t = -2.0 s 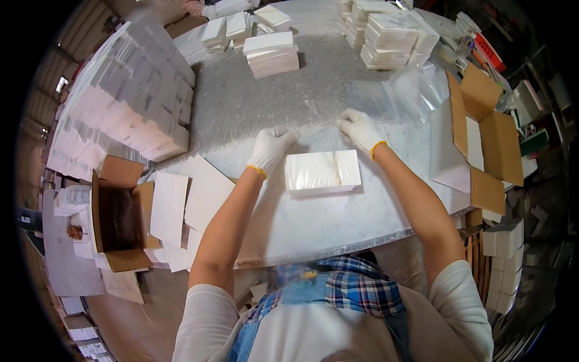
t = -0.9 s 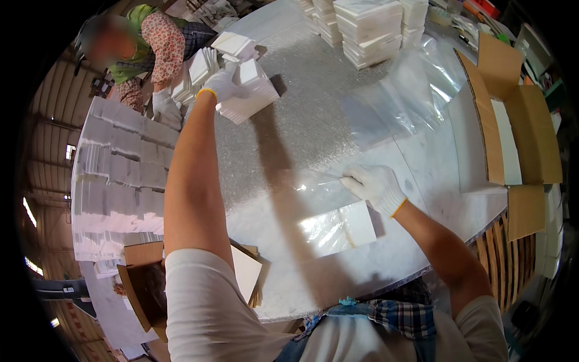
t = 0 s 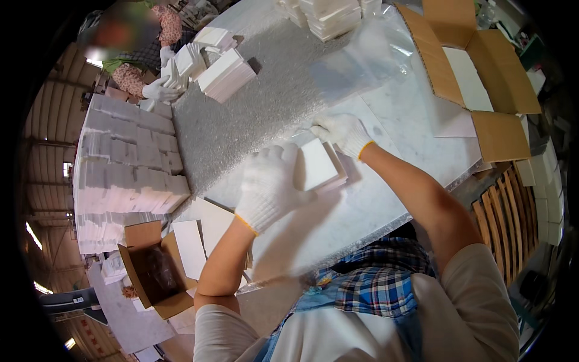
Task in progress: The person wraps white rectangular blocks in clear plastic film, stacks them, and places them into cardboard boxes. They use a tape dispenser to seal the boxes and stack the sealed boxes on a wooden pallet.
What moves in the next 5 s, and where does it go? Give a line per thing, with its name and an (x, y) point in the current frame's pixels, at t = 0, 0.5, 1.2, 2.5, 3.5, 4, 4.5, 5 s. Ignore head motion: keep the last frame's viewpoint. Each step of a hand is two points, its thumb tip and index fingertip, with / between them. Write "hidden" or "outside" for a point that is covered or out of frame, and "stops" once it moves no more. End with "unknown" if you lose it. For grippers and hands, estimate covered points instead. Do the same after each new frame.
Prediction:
film-wrapped stack of white blocks: (324, 179) (324, 179) (324, 179) (324, 179) (324, 179) (318, 174) (307, 168) (316, 186)
clear plastic film: (300, 136) (293, 131) (299, 160) (317, 186) (315, 168) (316, 168) (304, 163) (318, 193)
left hand: (306, 192)/(291, 154) (303, 167)/(256, 129) (278, 187)/(281, 179) (296, 192)/(291, 148) (288, 177)/(288, 150) (310, 186)/(297, 153) (272, 166)/(277, 168) (301, 212)/(269, 184)
right hand: (315, 128)/(317, 129) (314, 120)/(314, 120) (328, 153)/(324, 149) (351, 180)/(350, 175) (349, 172)/(352, 168) (355, 154)/(354, 141) (306, 144)/(316, 141) (337, 196)/(340, 144)

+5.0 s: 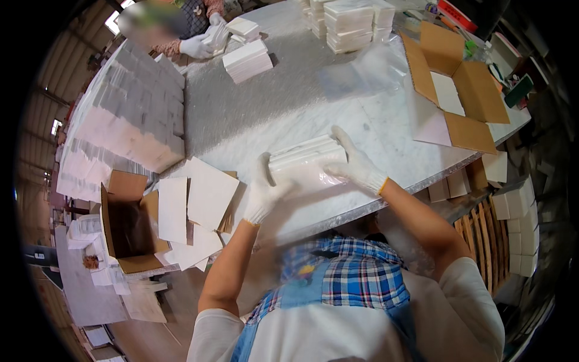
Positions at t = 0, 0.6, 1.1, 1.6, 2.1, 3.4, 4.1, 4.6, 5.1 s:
film-wrapped stack of white blocks: (307, 163) (312, 182) (311, 184) (307, 184) (333, 201) (447, 68) (438, 76) (443, 79) (443, 79)
clear plastic film: (308, 167) (312, 186) (310, 186) (305, 187) (332, 201) (447, 68) (439, 76) hidden hidden
left hand: (290, 181)/(265, 154) (320, 217)/(273, 167) (300, 216)/(270, 163) (294, 217)/(268, 166) (309, 231)/(288, 174) (432, 76)/(422, 41) (421, 78)/(419, 54) (405, 87)/(392, 59) (194, 192)/(178, 190)
right hand: (325, 168)/(334, 129) (332, 206)/(341, 146) (344, 204)/(333, 144) (339, 202)/(324, 147) (362, 225)/(352, 166) (467, 89)/(460, 53) (457, 93)/(452, 68) (465, 107)/(467, 82) (450, 132)/(451, 114)

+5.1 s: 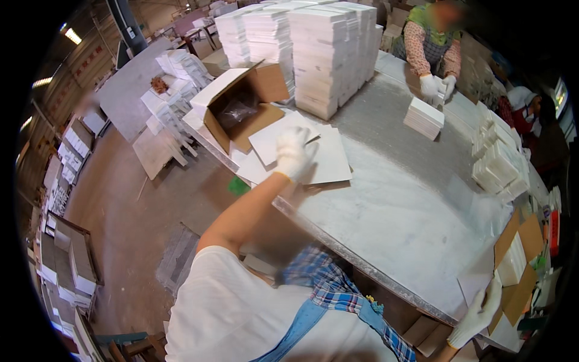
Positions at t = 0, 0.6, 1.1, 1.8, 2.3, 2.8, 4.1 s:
long clear plastic film strip: (238, 110) (221, 108) (243, 118) (268, 136) (270, 138) (270, 140) (275, 145)
left hand: (316, 147)/(308, 132) (233, 109)/(227, 107) (292, 121)/(286, 130) (316, 141)/(320, 152) (313, 144)/(320, 154) (306, 146)/(317, 151) (306, 158)/(304, 161)
right hand: (484, 292)/(495, 282) (415, 282)/(423, 270) (363, 218)/(366, 207) (332, 154)/(333, 149) (319, 160)/(319, 160) (317, 162)/(317, 161) (335, 161)/(333, 160)

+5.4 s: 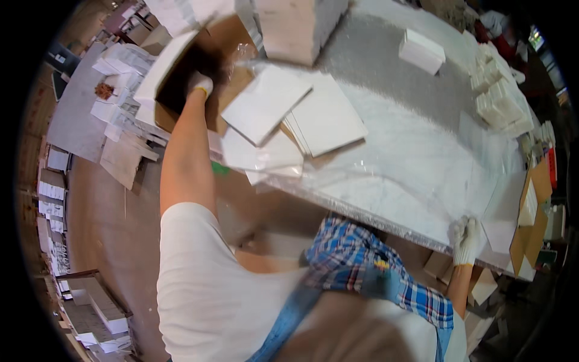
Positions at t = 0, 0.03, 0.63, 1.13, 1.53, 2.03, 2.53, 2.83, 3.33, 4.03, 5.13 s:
long clear plastic film strip: (339, 168) (347, 172) (378, 169) (417, 181) (438, 189) (426, 195) (413, 194) (413, 195) (408, 192) (420, 185) (424, 197)
left hand: (208, 72)/(199, 66) (209, 76)/(200, 69) (299, 154)/(292, 133) (341, 91)/(340, 92) (405, 71)/(402, 69) (433, 104)/(431, 100) (431, 119)/(429, 111) (434, 144)/(436, 131) (436, 174)/(434, 167) (430, 181)/(431, 175) (442, 205)/(445, 185)
right hand: (474, 221)/(472, 219) (473, 219)/(472, 217) (470, 218)/(467, 214) (477, 247)/(474, 244) (450, 292)/(447, 290) (410, 295)/(410, 288) (399, 285)/(398, 280) (399, 265)/(399, 264) (387, 259)/(386, 255) (424, 202)/(431, 201) (439, 246)/(437, 243)

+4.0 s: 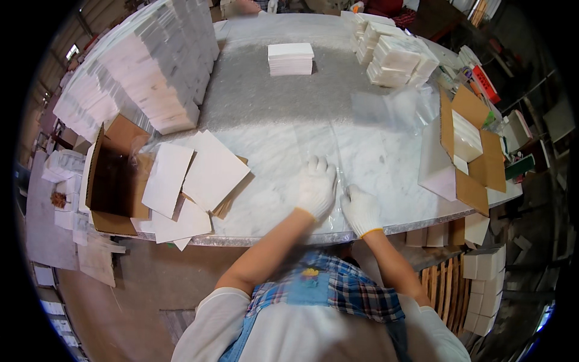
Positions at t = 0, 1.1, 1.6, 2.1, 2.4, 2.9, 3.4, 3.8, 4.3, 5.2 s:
long clear plastic film strip: (327, 186) (331, 196) (328, 176) (331, 170) (331, 171) (331, 179) (331, 162) (334, 173) (328, 186) (320, 186)
left hand: (332, 177)/(331, 171) (357, 192)/(350, 172) (356, 193)/(351, 171) (351, 193)/(345, 173) (356, 191)/(350, 170) (357, 192)/(353, 173) (354, 190)/(351, 170) (357, 202)/(354, 176) (348, 244)/(362, 234) (286, 62)/(291, 45)
right hand: (341, 198)/(351, 192) (372, 232)/(371, 229) (339, 158)/(344, 143) (320, 204)/(314, 189) (332, 247)/(325, 240) (365, 271)/(362, 270) (335, 159)/(336, 147) (338, 145)/(343, 128) stops

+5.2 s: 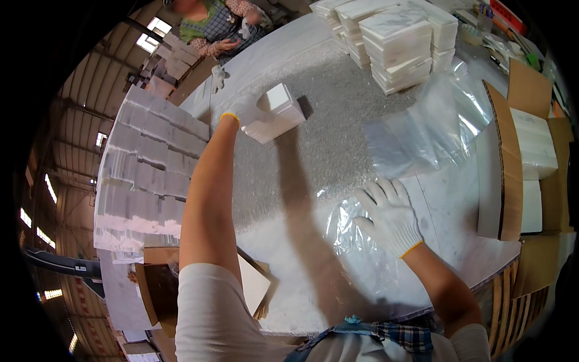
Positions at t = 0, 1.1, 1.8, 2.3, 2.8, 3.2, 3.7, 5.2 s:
long clear plastic film strip: (357, 244) (357, 244) (357, 244) (357, 244) (370, 250) (369, 257) (365, 262) (365, 267)
small bunch of white rectangular blocks: (268, 103) (349, 195) (364, 241) (366, 239) (367, 238) (366, 238) (358, 242) (358, 242)
left hand: (268, 120)/(265, 92) (345, 218)/(331, 183) (361, 259)/(355, 223) (364, 257)/(358, 221) (366, 257)/(359, 219) (367, 255)/(356, 225) (331, 260)/(311, 229) (272, 127)/(265, 100)
right hand: (359, 220)/(361, 192) (364, 213)/(367, 192) (382, 189)/(365, 171) (381, 181)/(379, 150) (370, 175)/(374, 164) (370, 187)/(368, 178) (391, 252)/(392, 246) (393, 272)/(389, 259)

